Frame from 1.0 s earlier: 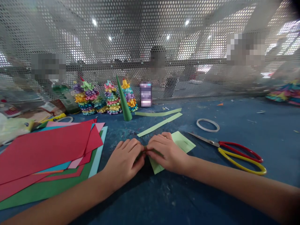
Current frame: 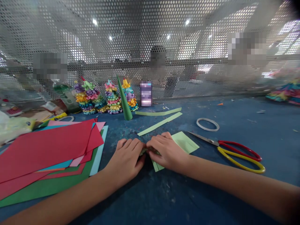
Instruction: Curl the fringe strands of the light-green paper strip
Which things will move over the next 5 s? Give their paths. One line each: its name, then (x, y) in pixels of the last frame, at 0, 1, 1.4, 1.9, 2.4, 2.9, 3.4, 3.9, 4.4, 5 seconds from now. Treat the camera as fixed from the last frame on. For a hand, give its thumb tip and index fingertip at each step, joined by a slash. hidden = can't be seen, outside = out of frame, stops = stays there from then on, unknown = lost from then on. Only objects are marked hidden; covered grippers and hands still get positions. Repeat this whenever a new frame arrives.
left hand: (143, 155)/(144, 152) (141, 154)/(146, 149) (150, 164)/(147, 158) (145, 156)/(144, 157) (149, 165)/(145, 162) (149, 167)/(148, 160) (145, 161)/(143, 159) (142, 152)/(144, 147) (144, 151)/(144, 148) (145, 148)/(144, 151)

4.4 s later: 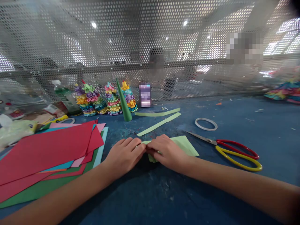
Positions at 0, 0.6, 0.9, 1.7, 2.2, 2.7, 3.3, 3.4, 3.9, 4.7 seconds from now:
right hand: (150, 150)/(151, 154) (148, 148)/(150, 152) (149, 148)/(150, 152) (148, 149)/(149, 152) (148, 150)/(145, 147) (149, 150)/(149, 150) stops

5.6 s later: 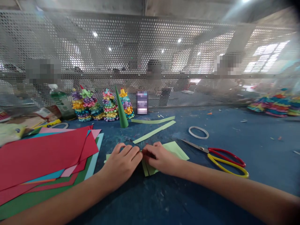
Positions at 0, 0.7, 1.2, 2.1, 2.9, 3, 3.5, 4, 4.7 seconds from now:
left hand: (136, 158)/(138, 157) (135, 155)/(137, 154) (145, 174)/(144, 171) (142, 158)/(139, 160) (141, 159)/(141, 160) (141, 159)/(141, 161) (142, 157)/(140, 156) (141, 157)/(140, 159) (141, 158)/(138, 163)

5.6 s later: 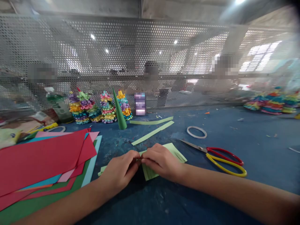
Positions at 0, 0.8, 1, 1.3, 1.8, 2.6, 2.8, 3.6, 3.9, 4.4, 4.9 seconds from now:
left hand: (137, 163)/(139, 161) (139, 160)/(137, 167) (139, 163)/(139, 158) (138, 161)/(139, 159) (139, 159)/(138, 164) (137, 161)/(137, 162) (137, 161)/(137, 163) (151, 179)/(148, 172) (153, 183)/(147, 168) (144, 172)/(144, 171) (146, 175)/(145, 172)
right hand: (143, 162)/(143, 163) (144, 161)/(142, 160) (144, 160)/(142, 160) (144, 158)/(142, 159) (146, 159)/(142, 159) (145, 157)/(143, 160) (147, 160)/(144, 161) stops

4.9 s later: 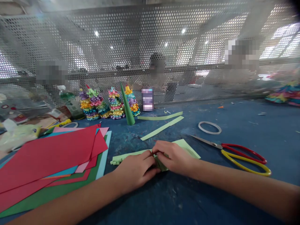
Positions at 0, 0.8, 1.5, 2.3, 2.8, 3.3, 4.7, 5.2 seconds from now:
left hand: (156, 169)/(155, 167) (156, 174)/(155, 169) (148, 157)/(152, 150) (149, 157)/(152, 154) (152, 156)/(151, 158) (150, 154)/(151, 155) stops
right hand: (159, 153)/(154, 157) (159, 154)/(155, 158) (153, 161)/(153, 161) (156, 160)/(157, 163) (157, 158)/(158, 160) (156, 158)/(158, 160) (156, 154)/(156, 156) (155, 156)/(155, 156)

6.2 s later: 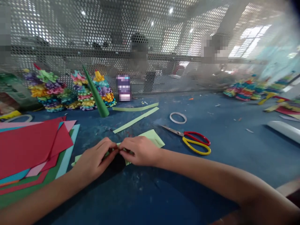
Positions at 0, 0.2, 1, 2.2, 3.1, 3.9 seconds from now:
left hand: (116, 151)/(116, 151) (116, 151)/(118, 151) (121, 158)/(120, 158) (122, 149)/(122, 148) (121, 145)/(120, 143) (125, 150)/(120, 148)
right hand: (122, 152)/(121, 151) (123, 152)/(122, 151) (128, 156)/(125, 158) (128, 143)/(125, 144) (128, 143)/(130, 146) (129, 148)/(129, 148)

